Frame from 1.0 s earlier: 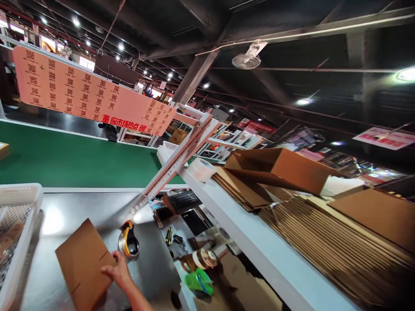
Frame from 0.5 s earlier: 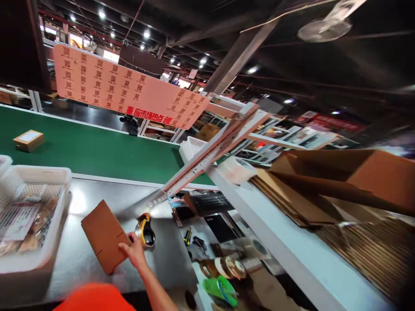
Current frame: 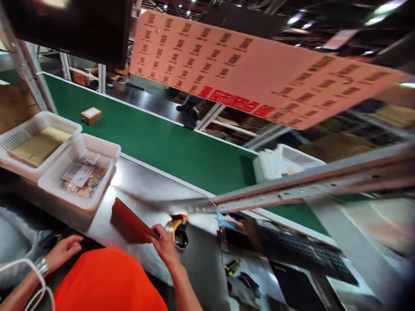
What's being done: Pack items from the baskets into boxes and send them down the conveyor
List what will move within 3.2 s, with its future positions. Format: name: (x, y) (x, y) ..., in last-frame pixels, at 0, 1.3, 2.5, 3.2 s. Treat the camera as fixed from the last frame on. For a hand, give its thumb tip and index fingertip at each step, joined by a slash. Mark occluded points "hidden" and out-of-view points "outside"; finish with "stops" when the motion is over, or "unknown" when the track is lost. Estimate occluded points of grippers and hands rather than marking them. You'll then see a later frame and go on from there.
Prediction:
small brown cardboard box: (132, 223) (129, 220) (127, 231) (133, 235)
yellow tape dispenser: (177, 232) (177, 232) (176, 228) (151, 224)
right hand: (149, 233)/(151, 234) (133, 223)/(140, 208) (166, 227)/(173, 223) (162, 222)/(152, 217)

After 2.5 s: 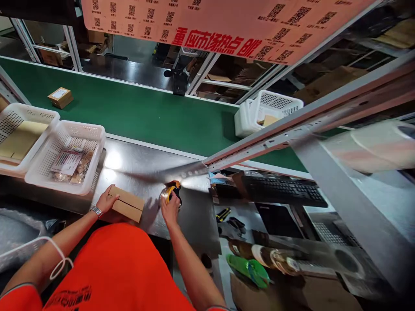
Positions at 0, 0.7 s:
yellow tape dispenser: (171, 194) (144, 196)
left hand: (119, 194)/(116, 186) (125, 194)/(124, 188)
right hand: (161, 195)/(169, 191) (154, 191)/(146, 189)

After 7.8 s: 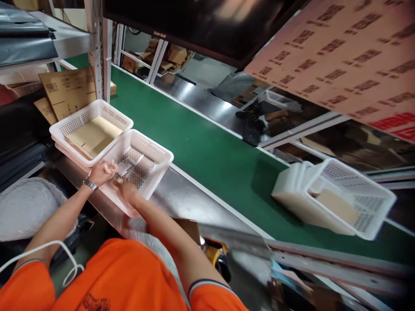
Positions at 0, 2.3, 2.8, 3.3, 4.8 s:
small brown cardboard box: (187, 232) (168, 246) (172, 240) (170, 238) (170, 245)
clear bag of goods: (117, 179) (170, 241) (171, 237) (166, 232) (171, 245)
left hand: (112, 172)/(112, 171) (158, 240)/(169, 233) (166, 226)/(169, 215) (153, 226)/(153, 213) (160, 256)/(159, 229)
right hand: (122, 190)/(117, 182) (173, 247)/(179, 237) (175, 239)/(177, 234) (181, 255)/(174, 249) (185, 245)/(181, 234)

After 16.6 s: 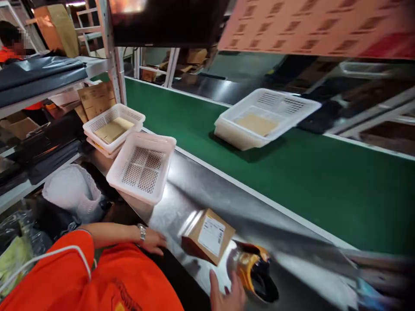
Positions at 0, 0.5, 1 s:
small brown cardboard box: (209, 237) (207, 230) (294, 172)
white shipping label: (211, 235) (213, 234) (300, 168)
white perforated plastic basket: (143, 166) (139, 162) (155, 166)
left hand: (166, 261)/(163, 257) (114, 174)/(116, 175) (127, 185)/(132, 177)
right hand: (212, 270)/(229, 269) (206, 241)/(204, 248) (234, 194)/(237, 196)

